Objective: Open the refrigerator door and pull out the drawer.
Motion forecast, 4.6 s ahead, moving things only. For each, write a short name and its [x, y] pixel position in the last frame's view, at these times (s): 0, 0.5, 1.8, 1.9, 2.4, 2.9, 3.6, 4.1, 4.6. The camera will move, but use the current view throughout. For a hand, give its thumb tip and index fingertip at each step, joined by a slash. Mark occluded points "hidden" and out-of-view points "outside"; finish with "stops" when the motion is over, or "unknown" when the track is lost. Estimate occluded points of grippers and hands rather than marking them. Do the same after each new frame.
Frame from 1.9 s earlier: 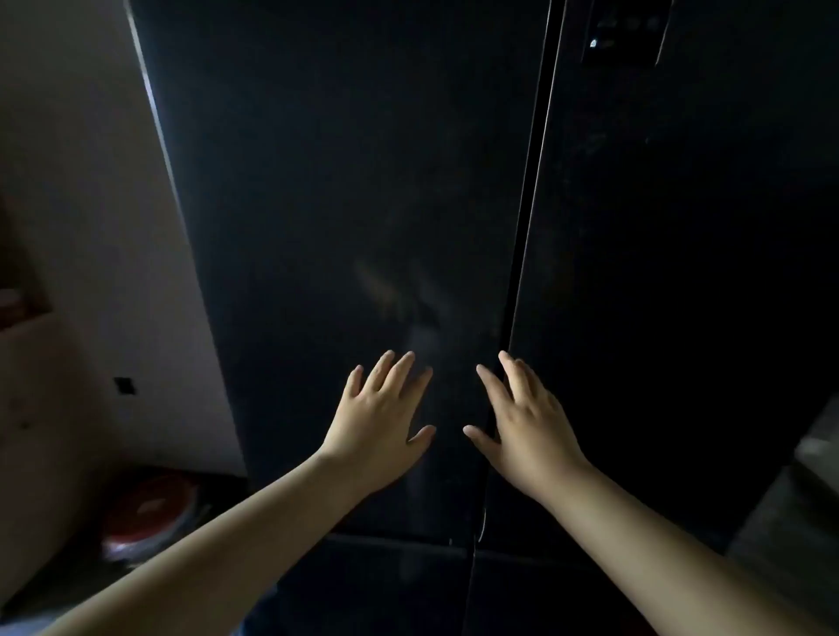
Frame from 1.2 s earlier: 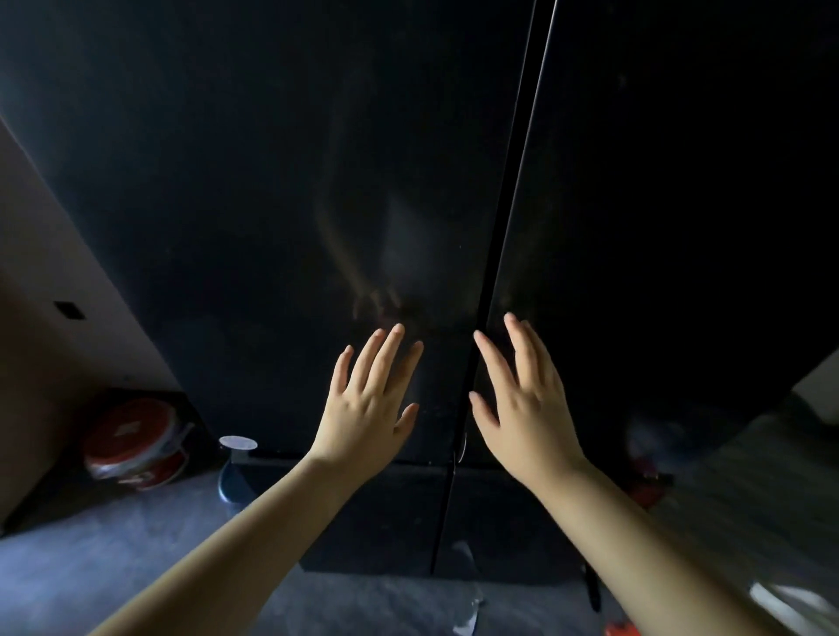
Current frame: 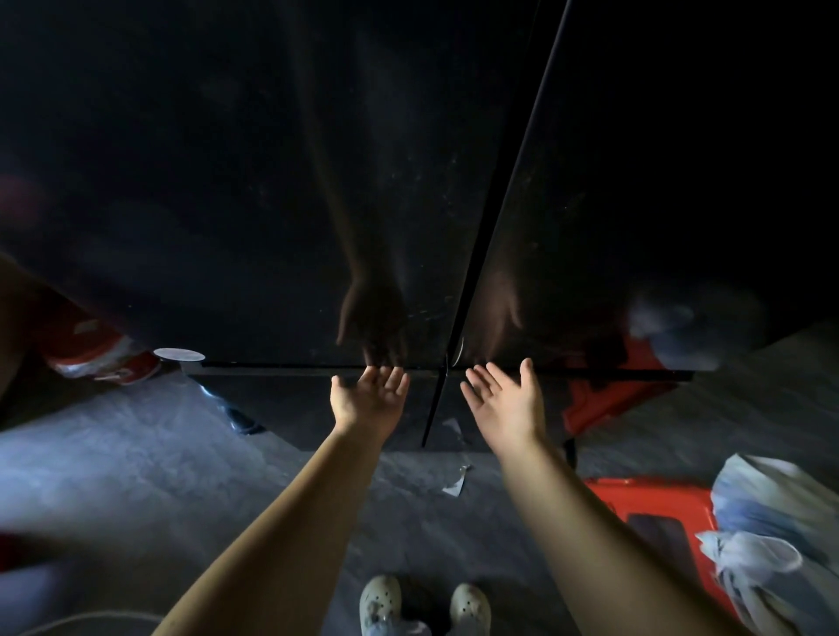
dark refrigerator door with oval sticker: [262, 170] [274, 185] [245, 214] [235, 218] [229, 254] [195, 299] outside outside outside
dark refrigerator door with control panel: [669, 184] [662, 203] [679, 223] [687, 219] [695, 264] [757, 329] outside outside hidden
left hand: [346, 372]/[383, 367] [361, 371]/[400, 360] [343, 417]/[389, 404] [342, 425]/[389, 415] [350, 460]/[398, 445] [324, 535]/[362, 519] [405, 558]/[444, 473] [361, 602]/[404, 516] outside/[356, 575]
right hand: [520, 359]/[483, 365] [523, 364]/[484, 367] [544, 406]/[495, 401] [548, 414]/[501, 410] [565, 475]/[529, 460] [554, 539]/[528, 529] [558, 541]/[538, 453] [608, 599]/[587, 518] outside/[427, 621]

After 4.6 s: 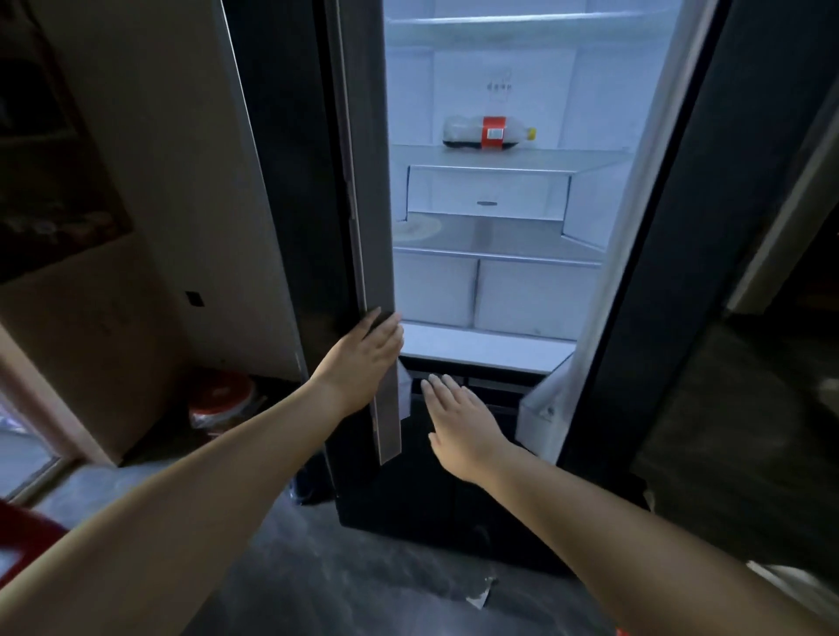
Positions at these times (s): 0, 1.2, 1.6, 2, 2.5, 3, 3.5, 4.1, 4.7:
dark refrigerator door with oval sticker: [321, 216] [205, 215] [221, 239] [217, 243] [275, 316] stops
dark refrigerator door with control panel: [682, 249] [682, 249] [682, 249] [682, 249] [682, 249] [826, 227] outside outside outside
left hand: [386, 363]/[408, 325] [100, 424]/[108, 380] [160, 437]/[143, 398] [156, 432]/[140, 389] [268, 398]/[272, 363] [594, 452]/[614, 397] [648, 506]/[673, 462] [708, 472]/[750, 439] [711, 469]/[751, 438]
right hand: [428, 422]/[425, 373] [168, 423]/[147, 390] [199, 416]/[178, 374] [198, 415]/[177, 374] [301, 396]/[312, 358] [611, 471]/[623, 412] [756, 533]/[771, 495] [811, 540]/outside [793, 570]/outside

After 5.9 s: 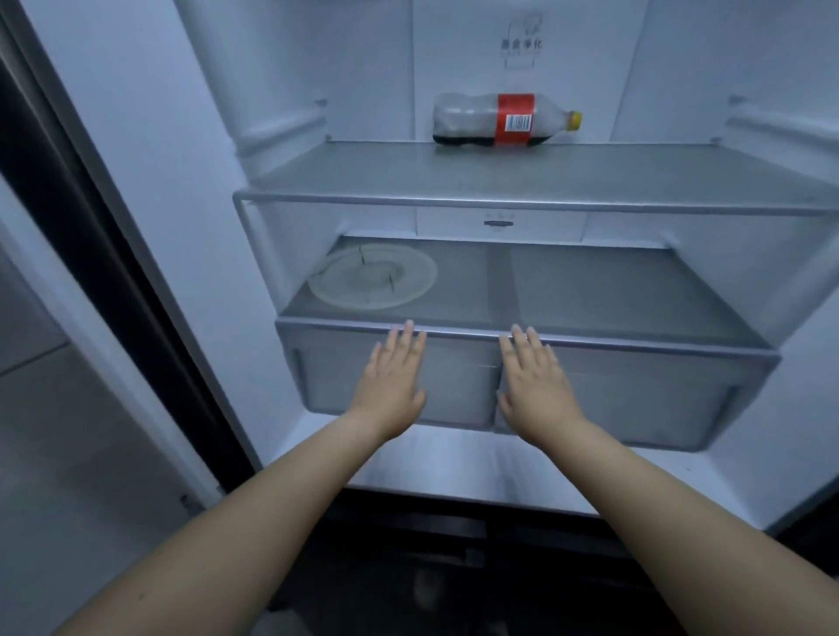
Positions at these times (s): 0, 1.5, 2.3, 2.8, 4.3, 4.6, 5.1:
translucent fridge drawer: [389, 378] [384, 387] [373, 408] [376, 412] [362, 436] [360, 439] [370, 434]
translucent fridge drawer with dark specks: [629, 397] [627, 395] [647, 442] [647, 438] [661, 462] [668, 469] [670, 468]
left hand: [420, 383]/[417, 326] [381, 365]/[410, 356] [371, 401]/[406, 392] [441, 405]/[451, 397] [477, 461]/[478, 436] [476, 465]/[477, 440] [476, 471]/[474, 435]
right hand: [502, 382]/[507, 327] [524, 371]/[515, 366] [530, 419]/[522, 413] [564, 422]/[559, 410] [553, 459]/[554, 438] [558, 471]/[557, 447] [549, 484]/[559, 442]

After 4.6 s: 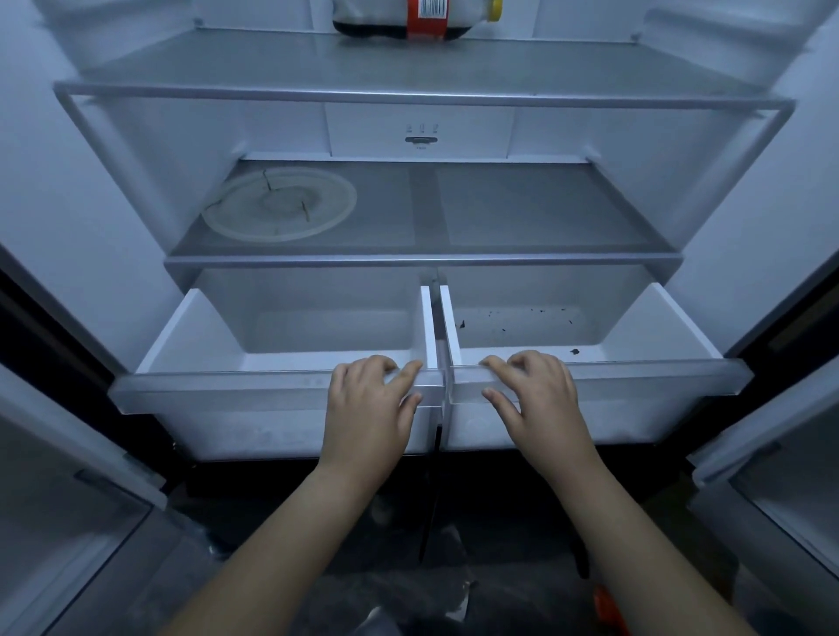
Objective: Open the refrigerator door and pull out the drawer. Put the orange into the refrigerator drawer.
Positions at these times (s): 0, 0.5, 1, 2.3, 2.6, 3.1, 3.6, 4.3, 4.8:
left hand: [410, 391]/[410, 367] [410, 397]/[407, 363] [429, 460]/[384, 419] unknown
right hand: [490, 385]/[489, 363] [482, 399]/[490, 358] [499, 433]/[499, 372] unknown

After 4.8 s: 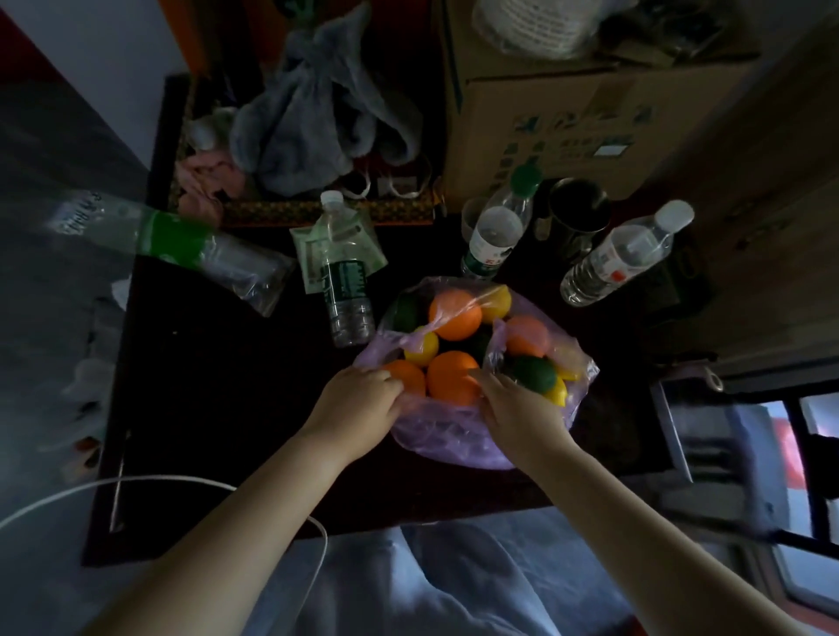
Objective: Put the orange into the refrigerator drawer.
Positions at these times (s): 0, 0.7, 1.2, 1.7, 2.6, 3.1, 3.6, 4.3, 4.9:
orange: [404, 379] [406, 385] [412, 389] [410, 388] [422, 352] outside hidden hidden hidden
orange: [454, 378] [449, 380] [451, 382] [452, 380] [489, 371] outside hidden hidden hidden
left hand: [397, 401]/[388, 407] [403, 409]/[403, 346] [424, 399]/[408, 371] [426, 408]/[407, 348] [450, 406]/[430, 305] outside unknown
right hand: [480, 398]/[468, 362] [452, 401]/[441, 345] [464, 401]/[448, 342] [454, 405]/[449, 344] [465, 399]/[519, 329] outside unknown

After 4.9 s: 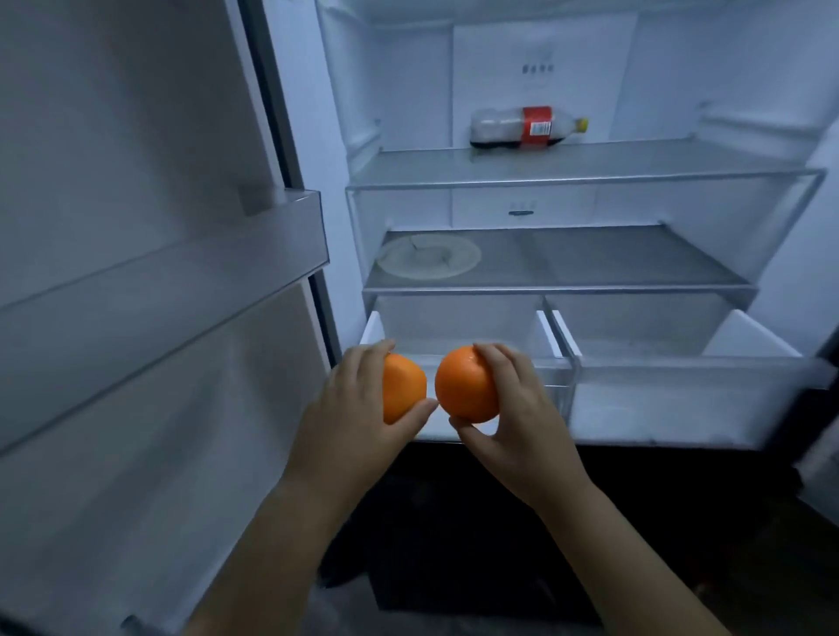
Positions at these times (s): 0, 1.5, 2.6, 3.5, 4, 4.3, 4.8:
orange: [396, 388] [437, 385] hidden hidden hidden hidden hidden
left hand: [439, 397]/[395, 330] [450, 393]/[439, 370] [373, 357]/[332, 325] unknown
right hand: [453, 416]/[474, 342] [485, 384]/[464, 364] [363, 363]/[318, 332] unknown

